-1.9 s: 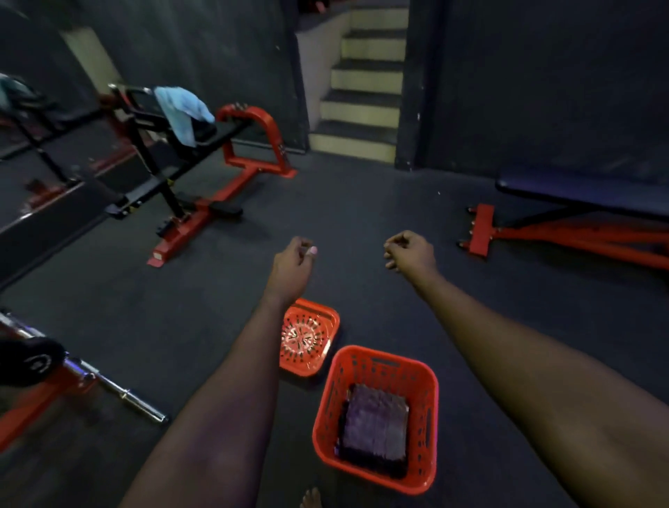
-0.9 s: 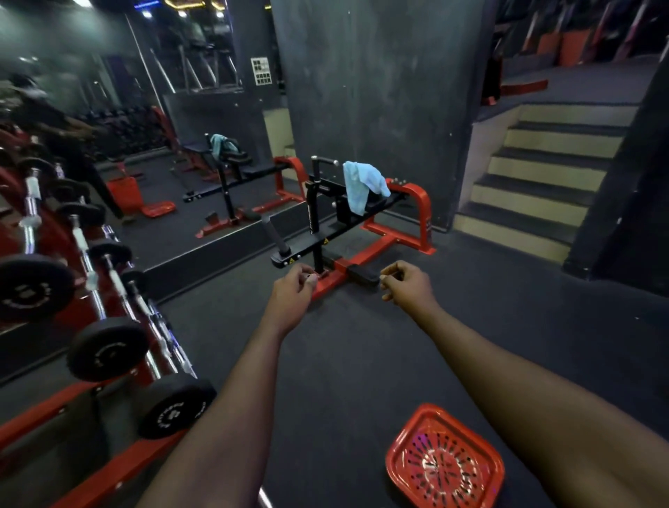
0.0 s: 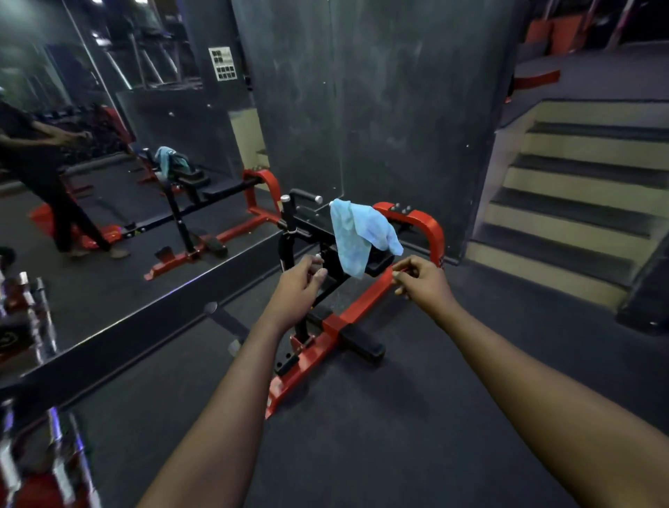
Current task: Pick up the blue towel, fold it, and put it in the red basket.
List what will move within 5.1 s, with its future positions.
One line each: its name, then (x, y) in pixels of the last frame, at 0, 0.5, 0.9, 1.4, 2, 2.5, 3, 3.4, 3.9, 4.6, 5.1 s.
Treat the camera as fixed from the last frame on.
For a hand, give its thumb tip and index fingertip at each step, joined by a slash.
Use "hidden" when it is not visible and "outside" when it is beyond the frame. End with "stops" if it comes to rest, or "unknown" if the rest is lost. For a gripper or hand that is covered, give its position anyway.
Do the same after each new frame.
light blue towel: (360, 233) (360, 233) (361, 228) (358, 225) (354, 201) (378, 191) (375, 178) (368, 183) (370, 213) (373, 189) (402, 182)
left hand: (324, 270)/(324, 265) (344, 219)/(343, 216) (358, 241)/(352, 229) (361, 208)/(361, 204) (352, 145)/(345, 143) (351, 122)/(356, 119) (311, 108)/(314, 99) (303, 110)/(304, 106) (332, 121)/(336, 123) (343, 147)/(346, 146) (329, 170)/(331, 170)
right hand: (396, 273)/(394, 273) (372, 230)/(375, 226) (367, 245)/(364, 239) (359, 223)/(370, 213) (370, 138)/(365, 137) (404, 106)/(399, 100) (439, 142)/(443, 145) (430, 155)/(433, 149) (392, 153)/(395, 146) (400, 106)/(398, 112) (470, 91)/(469, 94)

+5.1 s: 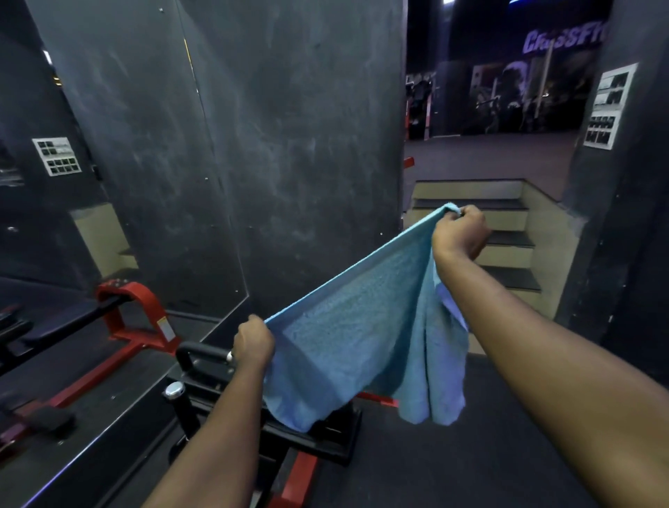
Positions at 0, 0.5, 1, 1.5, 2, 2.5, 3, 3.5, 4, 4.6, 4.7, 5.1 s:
light blue towel: (371, 330) (345, 401) (340, 404) (340, 411) (351, 408) (352, 411) (345, 397) (308, 372) (313, 372) (286, 396) (285, 389) (316, 427)
left hand: (254, 334)/(255, 329) (328, 300)/(322, 287) (322, 288)/(319, 277) (318, 301)/(312, 281) (329, 310)/(326, 302) (332, 295)/(336, 298) (312, 266)/(314, 264) (211, 229)/(201, 209) (168, 290)/(158, 276) (104, 321)/(96, 314) (104, 316)/(93, 313) (248, 320)/(243, 325)
right hand: (460, 216)/(454, 218) (350, 302)/(347, 302) (324, 308)/(335, 310) (330, 305)/(338, 309) (346, 303)/(350, 306) (340, 301)/(346, 298) (335, 331)/(343, 331) (380, 387)/(383, 369) (410, 304)/(423, 301) (422, 298)/(414, 306) (423, 293)/(415, 301) (328, 311)/(334, 311)

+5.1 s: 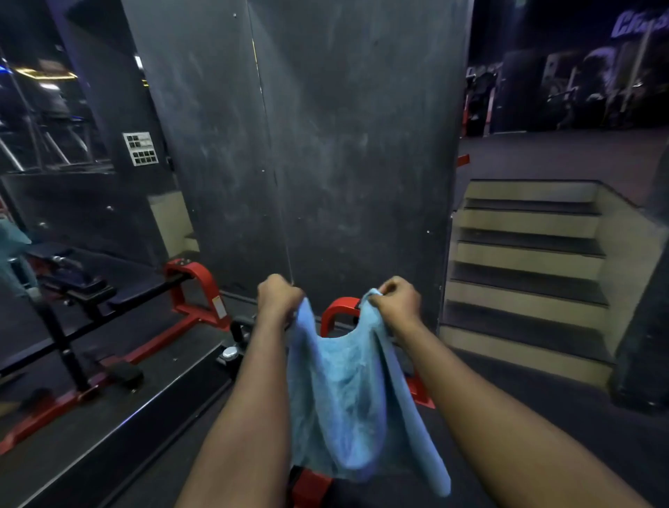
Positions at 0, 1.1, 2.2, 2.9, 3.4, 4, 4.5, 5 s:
light blue towel: (352, 398) (378, 379) (370, 317) (369, 336) (374, 353) (396, 335) (380, 305) (443, 324)
left hand: (298, 295)/(293, 299) (322, 320)/(324, 313) (351, 340)/(343, 340) (276, 296)/(267, 298) (371, 253)/(363, 254) (348, 319)/(342, 307) (344, 260)/(334, 256) (398, 267)/(387, 253)
right hand: (370, 295)/(376, 296) (413, 290)/(405, 279) (408, 214)/(407, 217) (479, 287)/(475, 284) (364, 278)/(369, 273) (423, 274)/(411, 261) (434, 280)/(425, 268) (499, 286)/(501, 277)

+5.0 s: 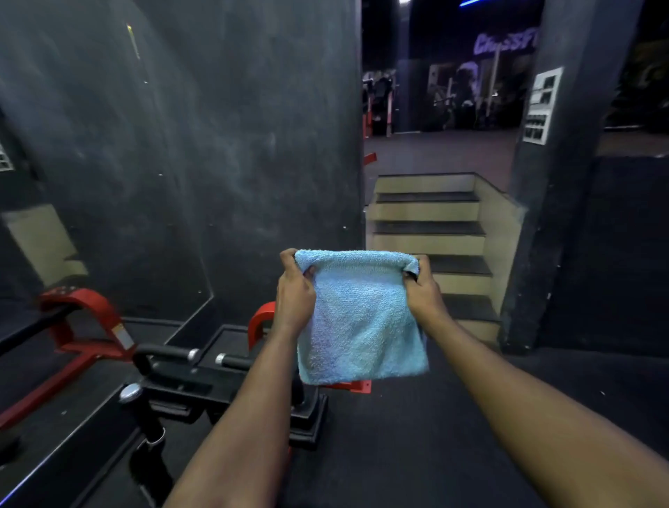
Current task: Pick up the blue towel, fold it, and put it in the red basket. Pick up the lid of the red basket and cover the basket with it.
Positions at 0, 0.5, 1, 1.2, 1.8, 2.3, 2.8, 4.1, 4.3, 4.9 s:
light blue towel: (360, 317) (429, 365) outside hidden hidden hidden hidden hidden hidden hidden
left hand: (312, 268)/(300, 255) (391, 294)/(387, 277) outside outside unknown
right hand: (404, 274)/(405, 266) (506, 339)/(510, 332) outside unknown

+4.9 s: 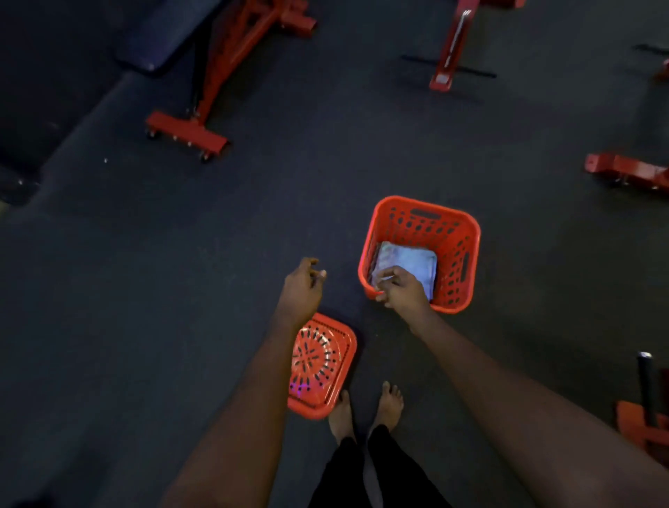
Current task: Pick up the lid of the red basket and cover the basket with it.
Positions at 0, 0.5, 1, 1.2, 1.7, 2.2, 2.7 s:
red perforated basket lid: (314, 363) (314, 363) (299, 354) (295, 341) (333, 260) (426, 244) (418, 257)
left hand: (321, 274)/(317, 265) (327, 381)/(319, 372) (333, 369)/(328, 360) (298, 350)/(293, 339) (285, 217)/(283, 238) (392, 188)/(379, 195) (403, 224)/(378, 219)
right hand: (383, 287)/(380, 282) (343, 356)/(343, 349) (347, 338)/(341, 345) (337, 324)/(331, 330) (398, 275)/(399, 279) (487, 244)/(498, 250) (456, 259)/(477, 258)

